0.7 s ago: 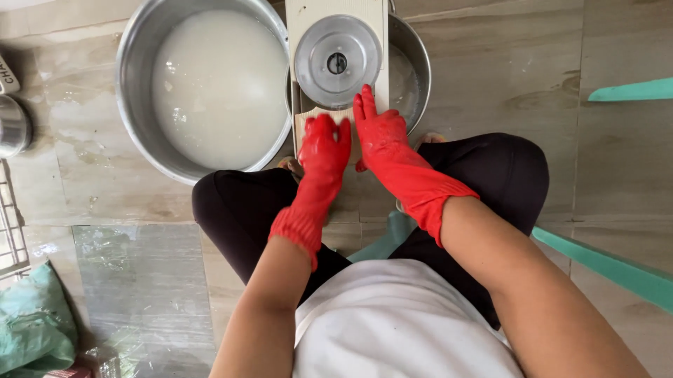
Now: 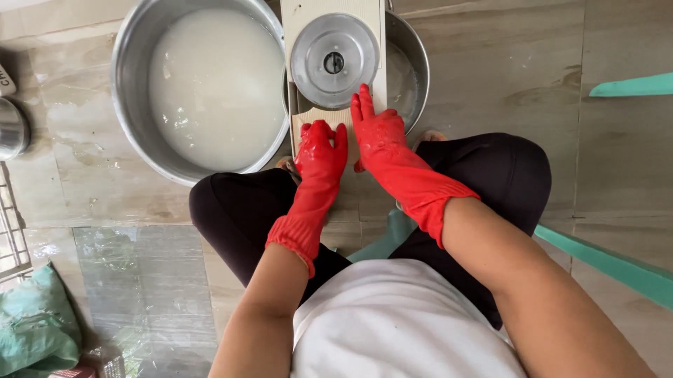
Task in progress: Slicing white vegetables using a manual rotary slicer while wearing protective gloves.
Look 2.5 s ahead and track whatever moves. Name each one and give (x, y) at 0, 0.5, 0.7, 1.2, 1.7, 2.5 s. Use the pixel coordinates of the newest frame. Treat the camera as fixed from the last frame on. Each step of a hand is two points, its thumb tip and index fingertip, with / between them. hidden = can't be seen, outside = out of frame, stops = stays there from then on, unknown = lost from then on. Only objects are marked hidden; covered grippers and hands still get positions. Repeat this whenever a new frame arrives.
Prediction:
white vegetable piece: hidden (340, 84) (332, 70) (335, 109) hidden hidden
left hand: (342, 125)/(331, 134) (332, 65)/(324, 71) (328, 72)/(327, 55) (330, 117)/(331, 90) (334, 128)/(330, 101) (330, 90)/(326, 53)
right hand: (364, 173)/(355, 99) (358, 179)/(358, 100) (359, 179)/(357, 100) (358, 179)/(357, 100) (378, 159)/(350, 99) (357, 182)/(359, 99)

